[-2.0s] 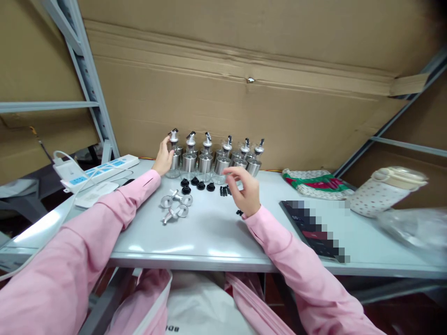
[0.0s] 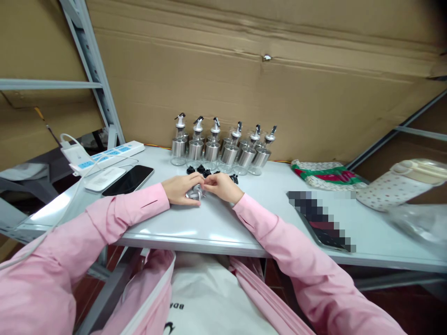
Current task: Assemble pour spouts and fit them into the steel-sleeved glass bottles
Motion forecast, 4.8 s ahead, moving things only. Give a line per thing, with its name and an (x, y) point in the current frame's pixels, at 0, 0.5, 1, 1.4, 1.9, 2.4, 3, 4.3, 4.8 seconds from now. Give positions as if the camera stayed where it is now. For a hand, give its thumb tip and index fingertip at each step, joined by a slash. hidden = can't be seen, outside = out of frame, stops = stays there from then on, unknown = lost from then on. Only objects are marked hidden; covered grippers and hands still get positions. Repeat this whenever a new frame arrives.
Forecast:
silver pour spout body: (198, 191) (200, 193) (207, 190) (219, 193) (220, 199) (221, 200) (220, 192) (221, 196) (223, 200)
tiny black spout cap: hidden hidden hidden (245, 200) (244, 198) (234, 190) (226, 185) (227, 190) hidden
left hand: (200, 204)/(202, 188) (201, 204)/(200, 190) (205, 201)/(206, 185) (217, 207)/(222, 197) (216, 212)/(221, 204) (216, 214)/(222, 207) (215, 204)/(220, 196) (215, 209)/(222, 200) (216, 213)/(226, 206)
right hand: (202, 187)/(202, 189) (206, 193)/(202, 192) (212, 193)/(215, 186) (223, 189)/(224, 184) (243, 201)/(240, 198) (234, 191)/(235, 191) (227, 186)/(228, 185) (229, 198)/(231, 189) (236, 204)/(223, 194)

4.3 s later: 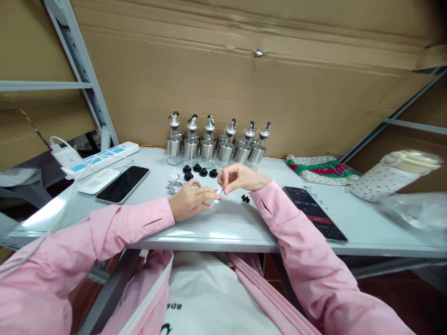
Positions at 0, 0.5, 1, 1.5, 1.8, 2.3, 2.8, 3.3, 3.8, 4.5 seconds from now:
silver pour spout body: (217, 195) (218, 199) (229, 160) (231, 153) (227, 152) (231, 179) (225, 180) (225, 181) (222, 181) (219, 186)
black ribbed stopper: (188, 176) (188, 176) (188, 176) (189, 176) (185, 174) (215, 189) stops
left hand: (211, 207)/(218, 198) (213, 211)/(222, 203) (187, 162)/(192, 158) (188, 174)/(189, 175) (188, 168)/(188, 169) (213, 192)/(210, 194) (214, 193)/(213, 192) (217, 199)/(210, 198) (216, 195)/(212, 195) (215, 198)/(218, 184)
right hand: (225, 195)/(227, 187) (232, 201)/(219, 192) (242, 156)/(234, 157) (246, 150)/(240, 151) (237, 152)/(234, 149) (235, 178)/(234, 174) (228, 181)/(229, 175) (229, 180)/(228, 176) (226, 179)/(225, 176) (221, 184)/(220, 181)

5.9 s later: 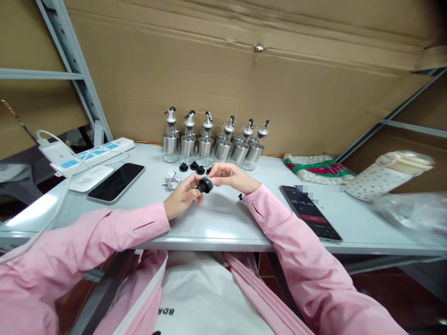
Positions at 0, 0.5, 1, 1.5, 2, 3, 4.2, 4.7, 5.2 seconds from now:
silver pour spout body: (208, 182) (204, 180) (204, 180) (204, 181) (205, 181) (204, 182) (203, 173) (202, 179) (207, 185)
left hand: (203, 190)/(202, 187) (207, 191)/(197, 187) (207, 188)/(197, 186) (209, 194)/(196, 186) (208, 193)/(195, 186) (205, 196)/(195, 188) (204, 186)/(200, 176) (202, 192)/(203, 180) (205, 200)/(211, 189)
right hand: (210, 182)/(211, 179) (208, 187)/(210, 180) (208, 191)/(210, 182) (207, 193)/(209, 182) (207, 195)/(209, 182) (209, 194)/(207, 185) (206, 186)/(212, 179) (205, 190)/(209, 182) (209, 174)/(205, 175)

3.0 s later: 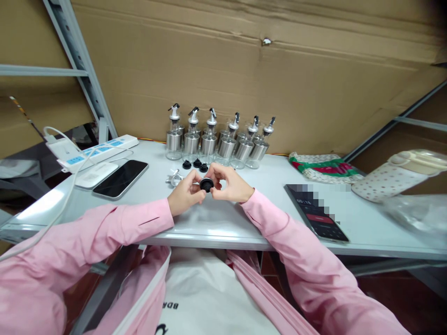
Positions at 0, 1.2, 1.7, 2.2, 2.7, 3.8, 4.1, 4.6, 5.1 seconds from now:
silver pour spout body: (207, 180) (206, 171) (205, 176) (210, 183) (213, 189) stops
black ribbed stopper: (207, 185) (205, 178) (203, 182) (209, 190) (213, 196) stops
left hand: (208, 194)/(198, 186) (207, 184)/(203, 174) (205, 189)/(206, 177) (208, 198)/(214, 187) (213, 203)/(216, 190) (214, 204)/(218, 190) (211, 202)/(217, 190) (211, 200)/(216, 189) (213, 203)/(217, 192)
right hand: (212, 192)/(210, 182) (209, 184)/(215, 176) (208, 188)/(212, 180) (213, 172)/(209, 172) (211, 176)/(210, 177) (209, 177)/(212, 179) (210, 177)/(212, 179) (210, 175)/(214, 177) (226, 161)/(226, 165)

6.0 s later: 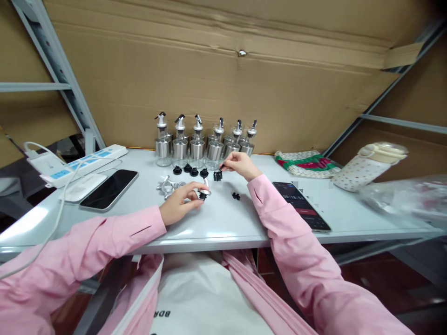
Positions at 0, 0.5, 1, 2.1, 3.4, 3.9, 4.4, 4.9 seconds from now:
black spout lever: (223, 167) (213, 183) (214, 184) (215, 186) (205, 177) stops
right hand: (221, 164)/(226, 164) (208, 176)/(206, 176) (205, 178)/(204, 181) (220, 193)/(205, 182) (209, 186)/(197, 173) (209, 185)/(200, 173) (209, 184)/(200, 173) (209, 177)/(210, 181)

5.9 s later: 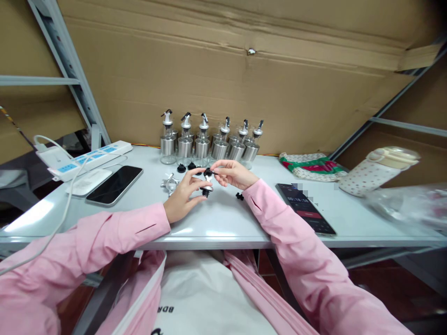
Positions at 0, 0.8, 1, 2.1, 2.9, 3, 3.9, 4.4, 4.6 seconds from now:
silver pour spout body: (207, 184) (207, 184) (207, 183) (218, 204) (214, 200) (214, 199) (213, 202) stops
black ribbed stopper: (205, 193) (205, 190) (205, 191) (212, 214) (210, 207) (210, 207) (209, 210) stops
black spout lever: (212, 172) (210, 172) (210, 172) (222, 194) (219, 187) (220, 187) (221, 194) stops
left hand: (206, 196)/(213, 187) (203, 193)/(212, 186) (203, 193)/(211, 185) (209, 211)/(218, 209) (208, 208)/(217, 202) (207, 208)/(217, 202) (209, 213)/(214, 206) (209, 217)/(214, 208) (210, 216)/(216, 208)
right hand: (214, 171)/(212, 170) (215, 171)/(212, 170) (215, 172)/(211, 170) (232, 203)/(214, 199) (227, 203)/(212, 195) (228, 202)/(212, 194) (230, 205)/(213, 200) (224, 207)/(212, 201) (227, 208)/(214, 201)

